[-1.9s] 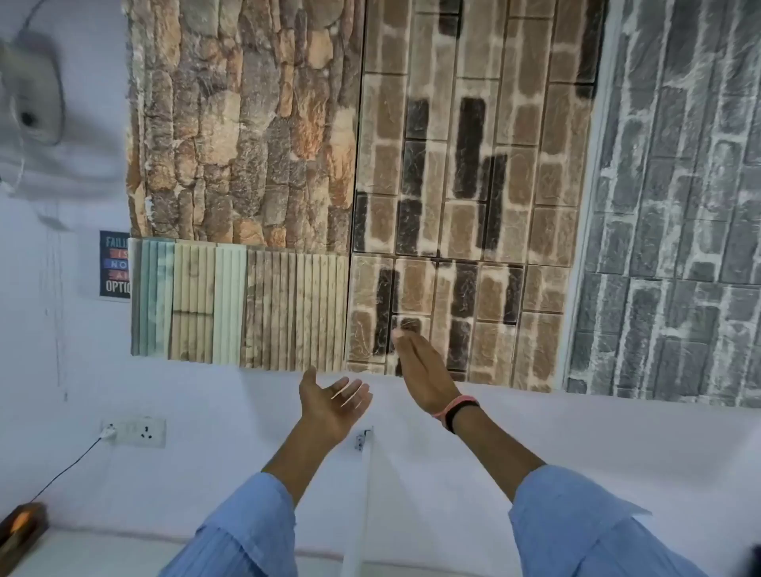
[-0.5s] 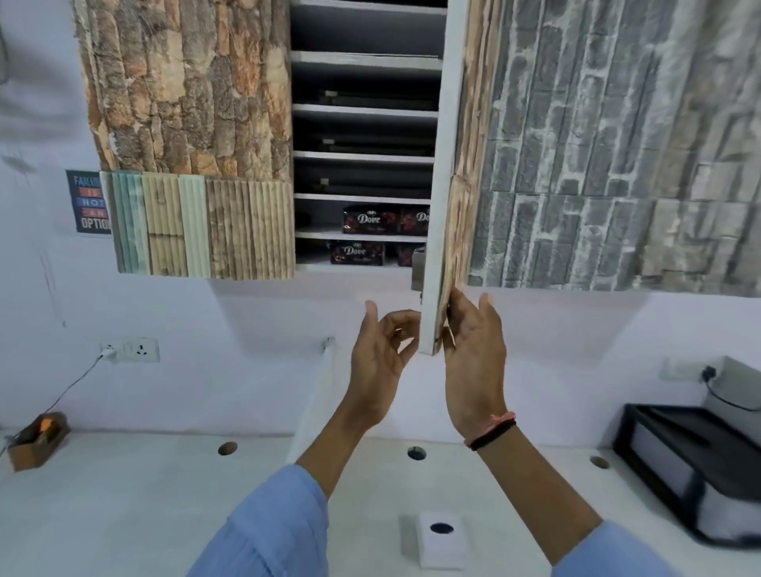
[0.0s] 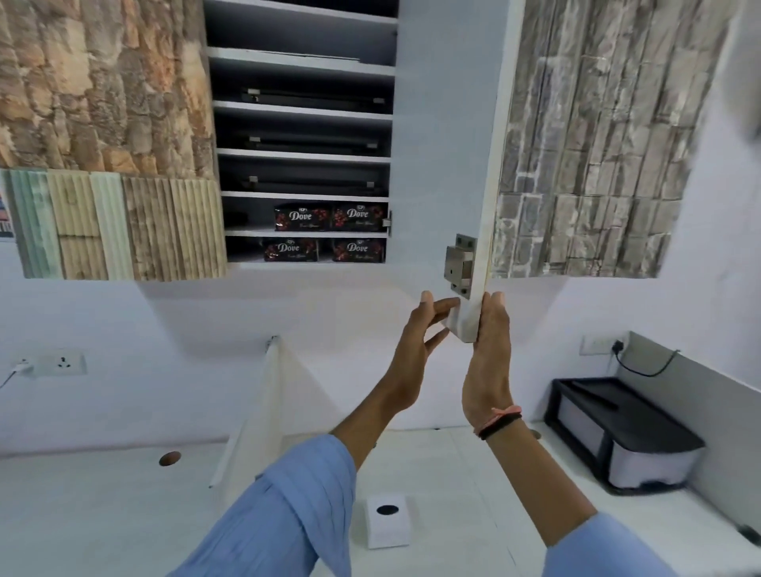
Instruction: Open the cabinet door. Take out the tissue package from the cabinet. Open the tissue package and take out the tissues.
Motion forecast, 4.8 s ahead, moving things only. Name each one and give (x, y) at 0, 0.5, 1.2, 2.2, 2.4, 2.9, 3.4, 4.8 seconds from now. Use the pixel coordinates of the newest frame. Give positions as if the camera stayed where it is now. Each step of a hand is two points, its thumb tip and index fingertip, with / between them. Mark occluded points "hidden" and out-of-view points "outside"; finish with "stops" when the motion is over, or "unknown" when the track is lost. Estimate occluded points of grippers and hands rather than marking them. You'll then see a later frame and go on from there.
brown brick-patterned cabinet door: (458, 149) (425, 211) (425, 211) (425, 211) (425, 211) (425, 211) (425, 211) hidden
black and clear Dove tissue wrapper: (291, 250) (291, 250) (291, 250) (283, 253) (280, 255) (281, 298) (315, 385) (312, 516)
left hand: (425, 297)/(460, 305) (318, 267)/(356, 279) (227, 247)/(257, 253) (227, 262)/(250, 264) (227, 266)/(250, 269) (248, 314)/(264, 314) (299, 390)/(297, 383) (302, 525)/(296, 523)
right hand: (497, 297)/(462, 295) (392, 274)/(373, 275) (313, 252)/(324, 246) (306, 235)/(307, 259) (297, 249)/(298, 257) (296, 314)/(301, 313) (374, 357)/(372, 354) (388, 502)/(389, 511)

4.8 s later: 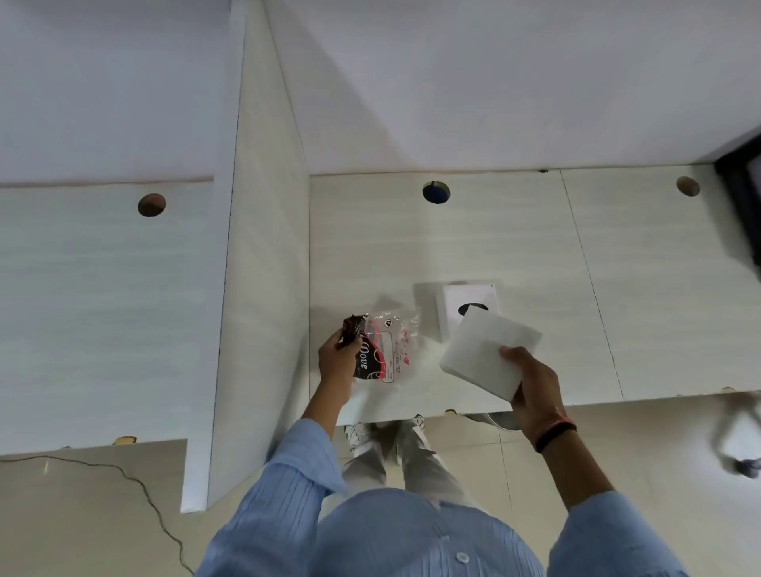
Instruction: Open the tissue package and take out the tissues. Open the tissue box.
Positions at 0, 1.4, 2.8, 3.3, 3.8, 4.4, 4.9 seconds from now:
black and clear Dove tissue wrapper: (378, 346) (398, 366) stops
stack of white tissues: (489, 351) (376, 348) (364, 342) stops
white tissue box with oval slot: (468, 306) (468, 306) (448, 313) (429, 320) (425, 330) (468, 328) (465, 331)
gray square tissue box lid: hidden hidden hidden (403, 322) (400, 332) (363, 332) (367, 337)
left hand: (362, 340)/(352, 329) (357, 366)/(359, 347) (406, 340)/(396, 326) (418, 316)/(402, 312) (409, 327)/(415, 319) (353, 323)/(370, 322) (355, 327)/(374, 329)
right hand: (500, 354)/(495, 357) (444, 360)/(441, 366) (442, 325)/(470, 304) (445, 334)/(437, 318) (443, 343)/(432, 328) (488, 329)/(461, 334) (499, 331)/(469, 344)

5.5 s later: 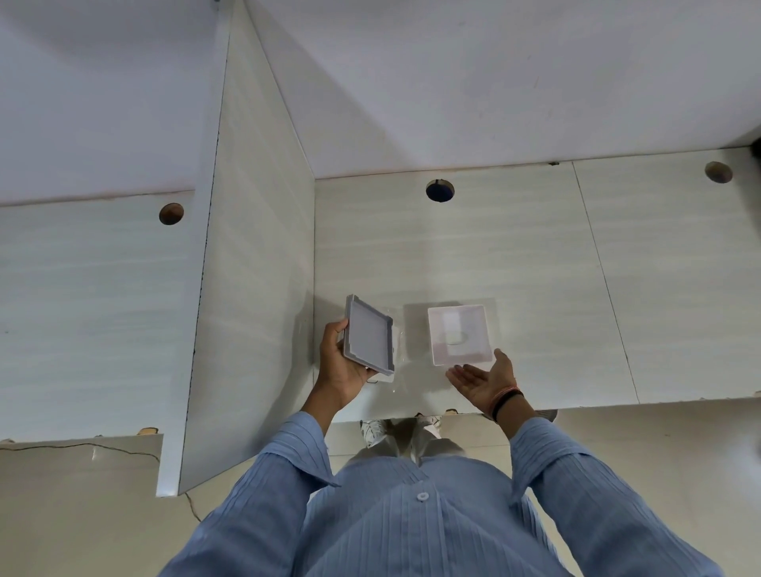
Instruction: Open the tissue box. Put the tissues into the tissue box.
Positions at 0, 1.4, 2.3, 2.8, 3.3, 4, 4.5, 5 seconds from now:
stack of white tissues: (357, 342) (357, 342) (367, 343) (368, 339) (368, 342) (395, 345) (417, 351) (432, 360)
gray square tissue box lid: (370, 335) (428, 275) stops
left hand: (350, 323)/(368, 326) (342, 324)/(360, 331) (365, 349)/(343, 350) (359, 357)/(341, 342) (363, 347)/(341, 339) (385, 327)/(378, 321) (396, 325)/(385, 322) (419, 330)/(417, 318)
right hand: (489, 348)/(461, 365) (452, 290)/(456, 286) (394, 378)/(384, 352) (398, 372)/(382, 346) (395, 354)/(387, 342) (434, 301)/(431, 303) (424, 321)/(417, 327) (440, 332)/(437, 335)

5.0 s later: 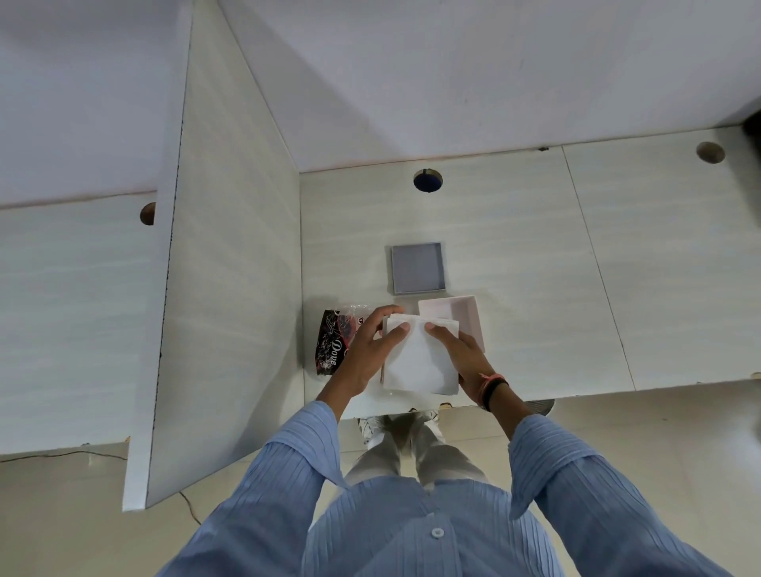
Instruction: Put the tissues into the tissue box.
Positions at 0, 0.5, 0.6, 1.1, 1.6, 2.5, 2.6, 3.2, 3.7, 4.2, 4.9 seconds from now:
stack of white tissues: (420, 353) (417, 357) (420, 355) (437, 353) (457, 328) (455, 324) (455, 323) (454, 322) (455, 321) (447, 325) (445, 325)
left hand: (407, 324)/(406, 311) (401, 318)/(394, 313) (403, 317)/(385, 304) (415, 354)/(417, 342) (437, 335)/(437, 328) (429, 328)/(431, 320) (431, 324)/(429, 320) (437, 335)/(439, 333) (438, 336)/(439, 326) (434, 342)/(435, 330) (437, 343)/(433, 323)
right hand: (429, 325)/(427, 328) (429, 325)/(426, 333) (434, 323)/(427, 333) (453, 320)/(445, 329) (478, 328)/(470, 325) (478, 325)/(483, 318) (476, 324)/(484, 316) (466, 335)/(462, 324) (486, 332)/(473, 316) (478, 344)/(469, 332) (462, 349)/(455, 318)

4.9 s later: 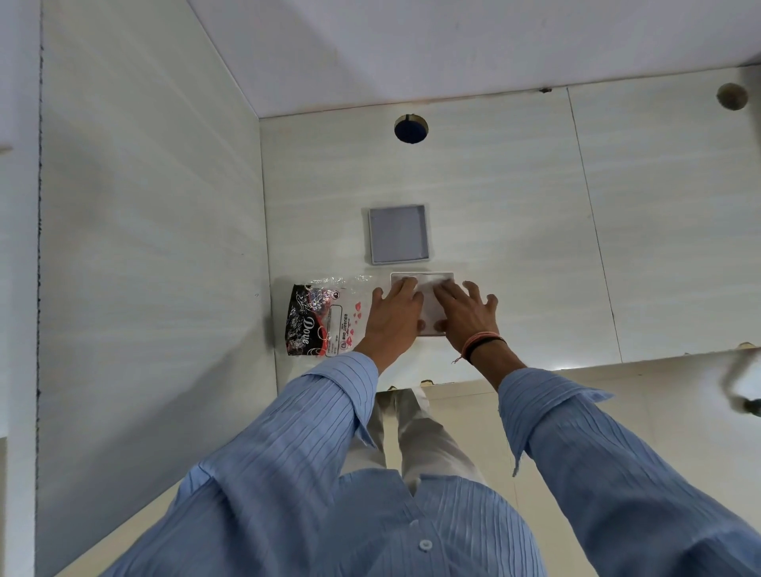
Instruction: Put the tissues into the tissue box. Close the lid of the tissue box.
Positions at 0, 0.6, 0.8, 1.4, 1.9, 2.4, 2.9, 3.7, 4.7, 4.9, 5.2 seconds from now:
white tissue box with oval slot: (423, 305) (423, 305) (423, 305) (423, 305) (423, 305) (423, 305) (423, 305) (422, 308) (417, 255) stops
gray square tissue box lid: (398, 234) (398, 234) (398, 234) (400, 229) (432, 265) (428, 303) (426, 306) (423, 303) hidden hidden hidden
left hand: (418, 321)/(414, 298) (410, 320)/(408, 304) (405, 279)/(406, 281) (370, 262)/(379, 260) (395, 232)/(404, 246) (393, 307)/(399, 295) (392, 307)/(397, 298) (389, 305)/(390, 312) (397, 263)/(391, 273) (394, 271)/(392, 276) (390, 272)/(391, 276)
right hand: (445, 327)/(438, 293) (452, 322)/(443, 301) (449, 311)/(442, 298) (450, 297)/(444, 288) (458, 265)/(454, 251) (454, 303)/(451, 307) (453, 303)/(452, 305) (448, 301)/(458, 301) (454, 269)/(448, 255) (453, 278)/(447, 258) (449, 280)/(444, 255)

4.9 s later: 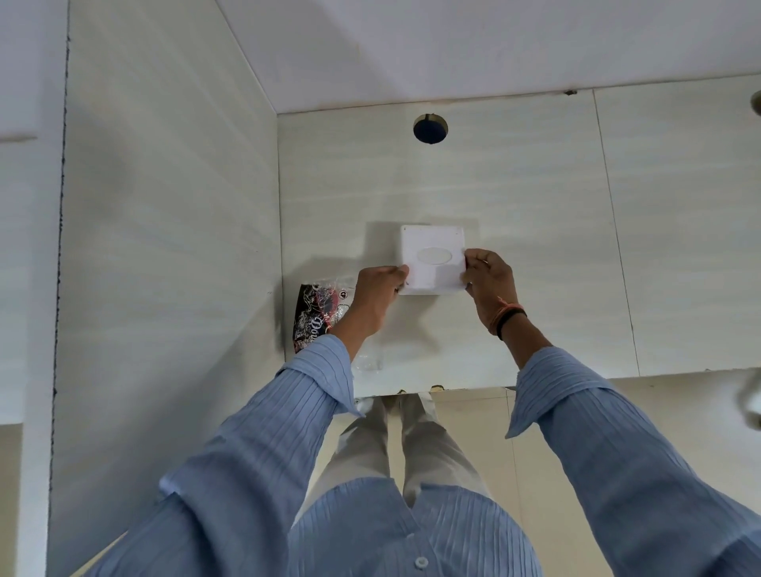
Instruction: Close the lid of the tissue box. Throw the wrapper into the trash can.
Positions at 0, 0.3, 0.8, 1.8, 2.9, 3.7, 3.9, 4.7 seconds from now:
black and clear Dove tissue wrapper: (322, 313) (322, 313) (330, 332) (421, 316) outside (708, 557) (652, 478) (537, 376)
left hand: (408, 274)/(406, 279) (405, 275)/(405, 279) (360, 341)/(340, 294) (412, 283)/(429, 278) outside (629, 492)/(633, 475) (600, 443)/(599, 431) (528, 375)/(529, 370)
right hand: (468, 283)/(463, 262) (465, 285)/(459, 259) (438, 319)/(438, 310) (446, 277)/(442, 265) outside (650, 518)/(650, 511) (620, 466)/(621, 469) (534, 382)/(526, 377)

